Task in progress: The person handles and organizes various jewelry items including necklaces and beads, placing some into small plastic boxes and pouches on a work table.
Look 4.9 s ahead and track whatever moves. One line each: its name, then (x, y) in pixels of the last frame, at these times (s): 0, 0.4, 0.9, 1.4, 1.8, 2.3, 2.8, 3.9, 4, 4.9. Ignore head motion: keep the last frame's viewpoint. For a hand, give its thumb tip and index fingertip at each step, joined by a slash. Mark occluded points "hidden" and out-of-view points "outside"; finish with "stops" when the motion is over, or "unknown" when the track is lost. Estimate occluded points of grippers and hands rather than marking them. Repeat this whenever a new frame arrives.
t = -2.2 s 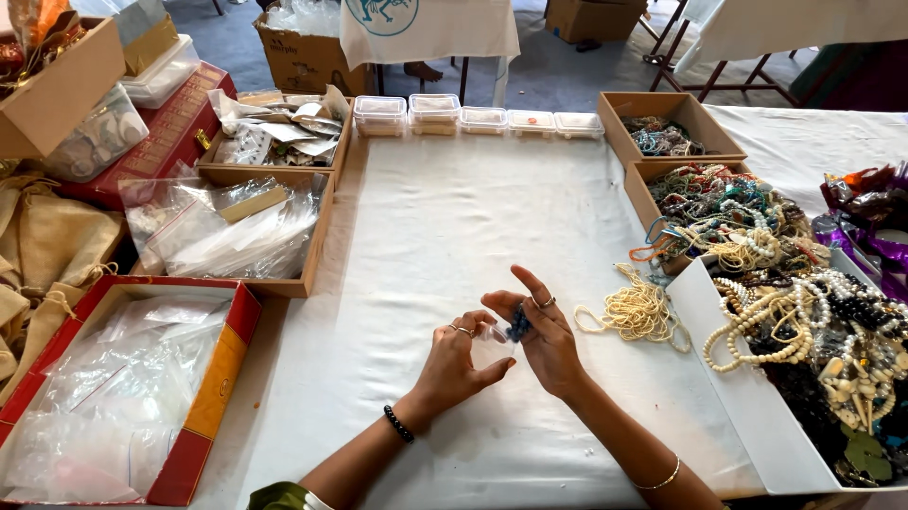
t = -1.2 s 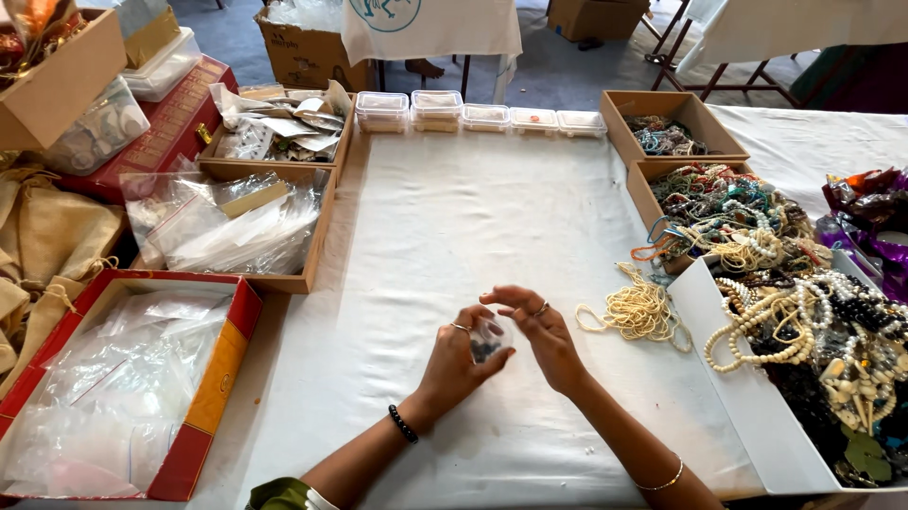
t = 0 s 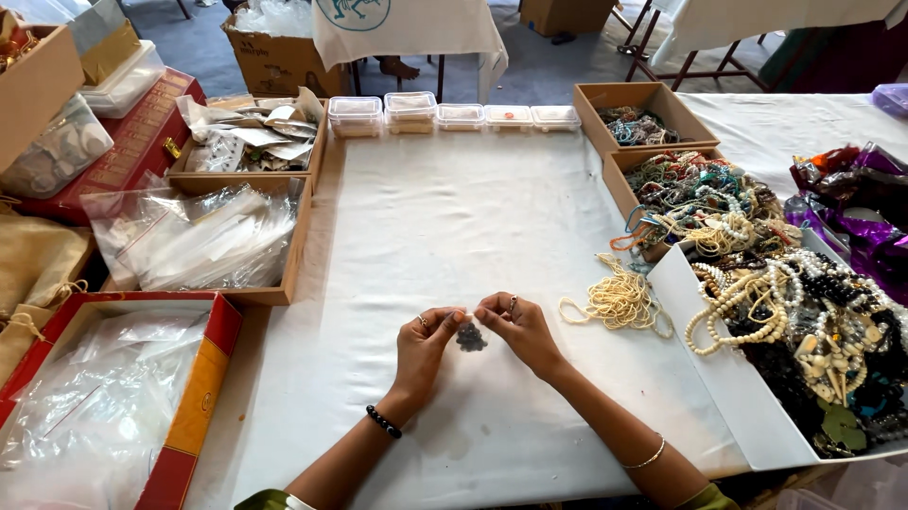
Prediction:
dark blue bead strand: (470, 337) (464, 332) (465, 327) (468, 324) (468, 330) (469, 329) (473, 326) (475, 324) (475, 323) (486, 328)
beige cloth drawstring pouch: hidden hidden hidden hidden hidden hidden hidden outside (39, 251) (442, 311)
left hand: (458, 315)/(466, 311) (450, 309)/(458, 303) (445, 313)/(452, 301) (452, 316)/(449, 303) (450, 313)/(445, 310) (444, 308)/(441, 306) (335, 249)/(332, 247) outside (63, 245)/(69, 235) (455, 323)/(447, 321)
right hand: (479, 312)/(479, 313) (484, 311)/(484, 298) (483, 318)/(478, 309) (485, 313)/(487, 302) (484, 313)/(485, 307) (487, 315)/(487, 311) (486, 314)/(488, 313) (486, 313)/(490, 312) (487, 312)/(490, 310) (493, 311)/(502, 320)

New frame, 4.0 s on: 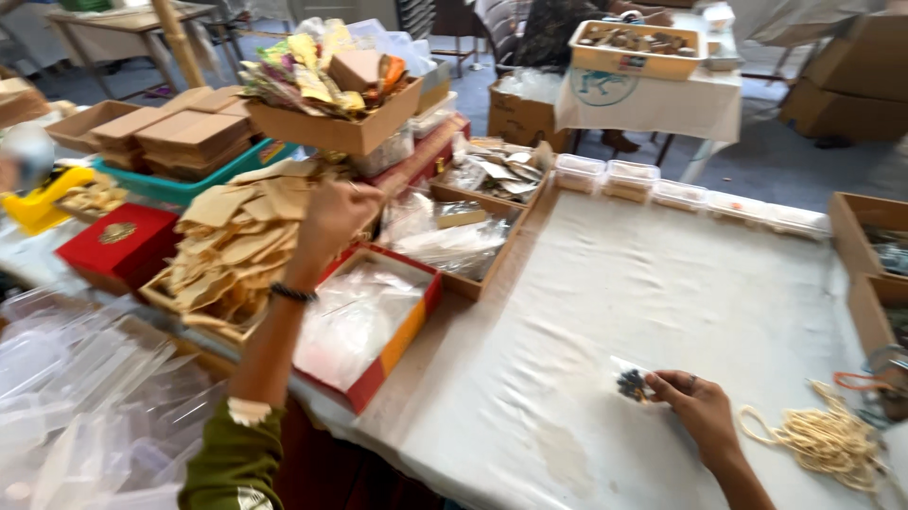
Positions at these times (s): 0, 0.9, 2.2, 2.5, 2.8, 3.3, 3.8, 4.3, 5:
small clear zip bag: (630, 380) (641, 386) (637, 398) hidden hidden hidden hidden hidden hidden
beige cloth drawstring pouch: (366, 203) (606, 354) (605, 365) (602, 369) (619, 392) (637, 368) (631, 346) (621, 355) (616, 349)
left hand: (379, 203)/(382, 198) (616, 370)/(608, 366) (632, 393)/(623, 387) (633, 401)/(625, 392) (647, 422)/(635, 412) (626, 379)/(621, 359) (609, 350)/(616, 344) (572, 370)/(582, 355) (618, 375)/(618, 361)
right hand: (649, 378)/(652, 380) (658, 378)/(665, 391) (646, 379)/(643, 385) (638, 386)/(632, 380) (650, 389)/(652, 371) (650, 377)/(652, 363) (672, 367)/(665, 355) (674, 404)/(668, 390) (631, 376)/(635, 343)

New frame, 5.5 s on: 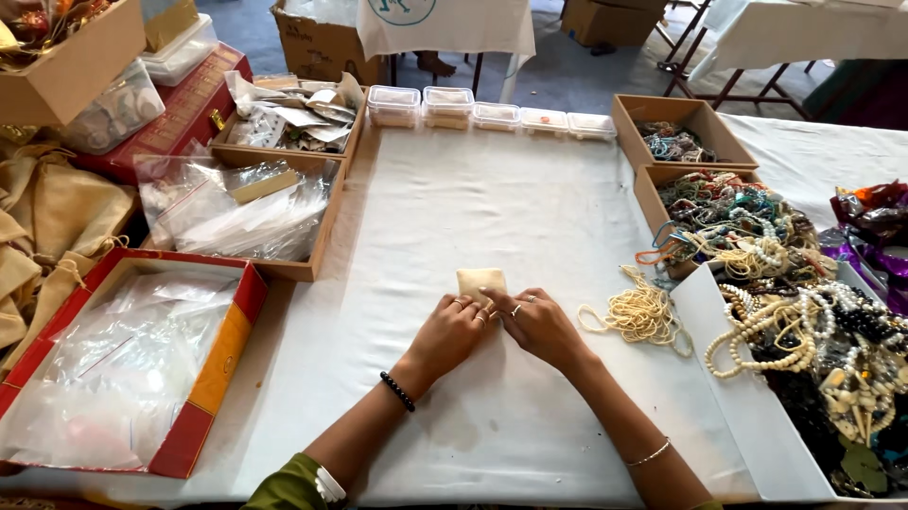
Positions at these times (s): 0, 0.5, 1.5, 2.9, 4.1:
beige cloth drawstring pouch: (481, 286) (490, 325) (476, 326) (487, 313) (479, 348)
left hand: (477, 325)/(486, 310) (480, 320)/(481, 312) (416, 275)/(415, 258) outside (440, 269)/(436, 236)
right hand: (503, 318)/(485, 292) (506, 322)/(509, 274) (500, 336)/(486, 327) (509, 327)/(492, 311) (498, 345)/(486, 306)

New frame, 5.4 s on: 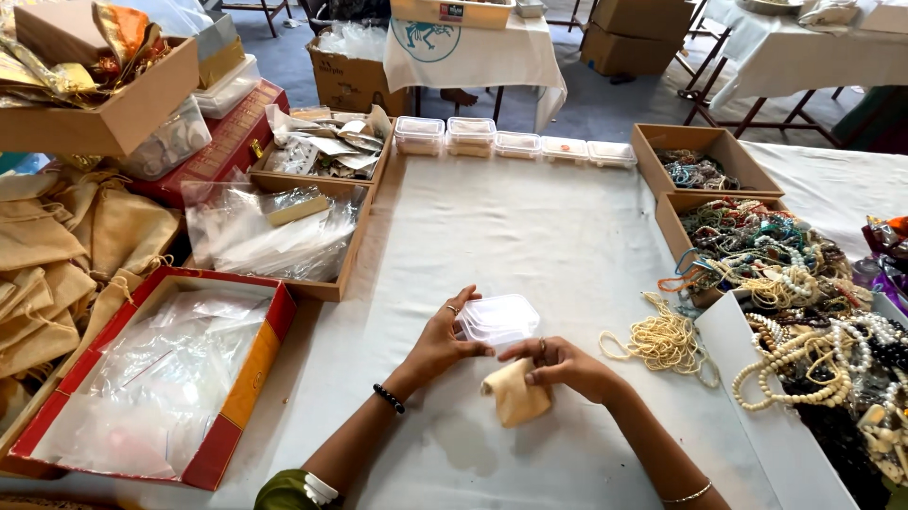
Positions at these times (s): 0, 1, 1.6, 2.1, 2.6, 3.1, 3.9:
beige cloth drawstring pouch: (516, 392) (519, 349) (524, 338) (527, 342) (525, 344) (519, 343) hidden
small clear lidded plastic box: (497, 320) (523, 334) (525, 329) (526, 331) (524, 337) (520, 340) (519, 281)
left hand: (493, 356)/(470, 285) (501, 383)/(507, 300) (507, 379)/(520, 350) (505, 380)/(524, 341) (505, 362)/(513, 338) (497, 372)/(510, 329) (487, 361)/(494, 302)
right hand: (529, 380)/(504, 346) (535, 341)/(529, 327) (534, 334)/(536, 326) (536, 331)/(535, 325) (563, 312)/(552, 319) (541, 375)/(538, 356) (547, 291)/(545, 281)

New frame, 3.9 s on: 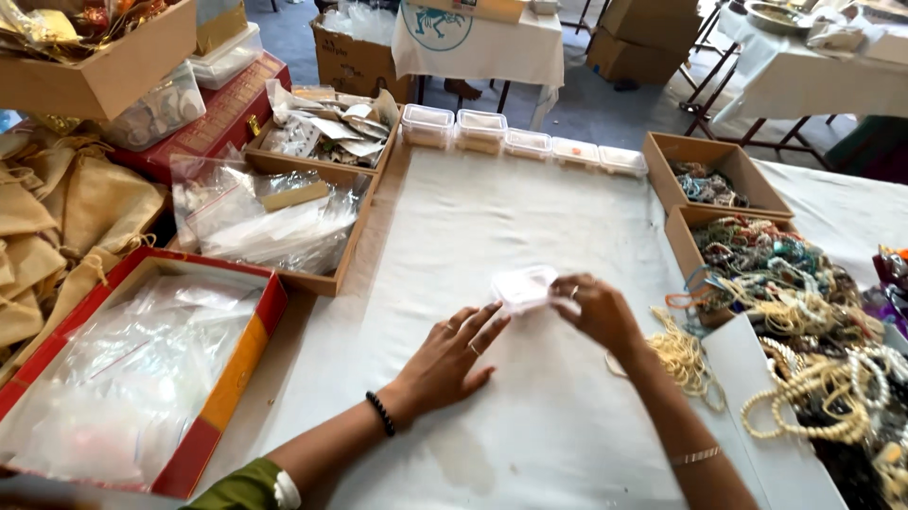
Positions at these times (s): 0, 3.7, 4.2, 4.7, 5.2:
small clear lidded plastic box: (525, 289) (525, 128) stops
right hand: (556, 303)/(554, 293) (666, 176)/(686, 176) (707, 186)/(701, 184) (692, 192)/(687, 183) (732, 143)/(732, 145)

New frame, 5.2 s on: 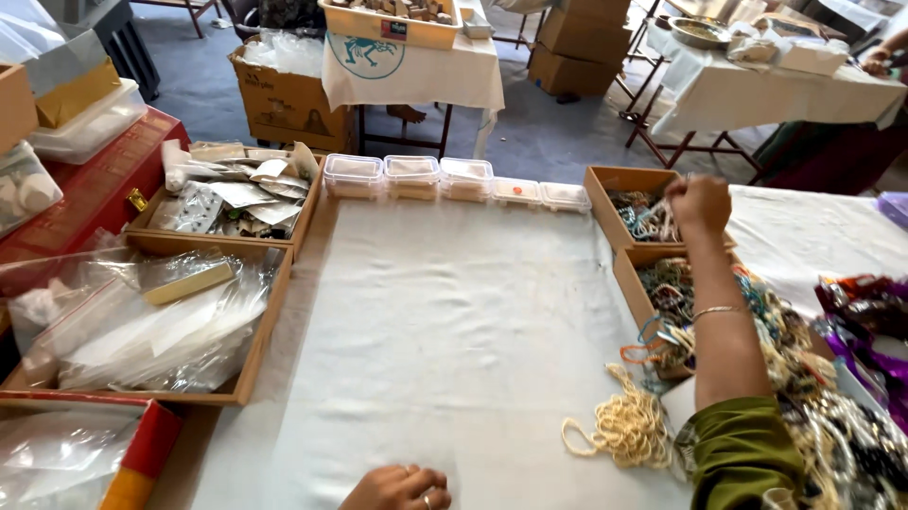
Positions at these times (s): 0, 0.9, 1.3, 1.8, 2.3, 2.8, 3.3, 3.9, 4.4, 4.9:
pale pink bead necklace: (664, 215) (439, 457) (419, 451) (404, 445) (413, 445) (418, 447) (419, 462) (432, 471) (470, 451) (465, 417)
pale pink bead necklace: (668, 213) (506, 399) (546, 385) (555, 402) (540, 398) (547, 417) (577, 423) (620, 430) stops
left hand: (436, 501)/(436, 504) (439, 455)/(428, 425) (378, 403)/(384, 401) (361, 399)/(357, 389) (415, 457)/(407, 425) (409, 446)/(400, 423) (414, 454)/(412, 452) (437, 480)/(444, 461) (450, 473)/(450, 458) (426, 445)/(433, 435)
right hand: (673, 185)/(673, 187) (526, 358)/(526, 345) (576, 351)/(571, 346) (561, 363)/(561, 349) (556, 421)/(536, 376) (556, 401)/(549, 393) (566, 384)/(580, 347) (439, 479)/(436, 461) (517, 412)/(499, 427) (522, 377)/(502, 387)

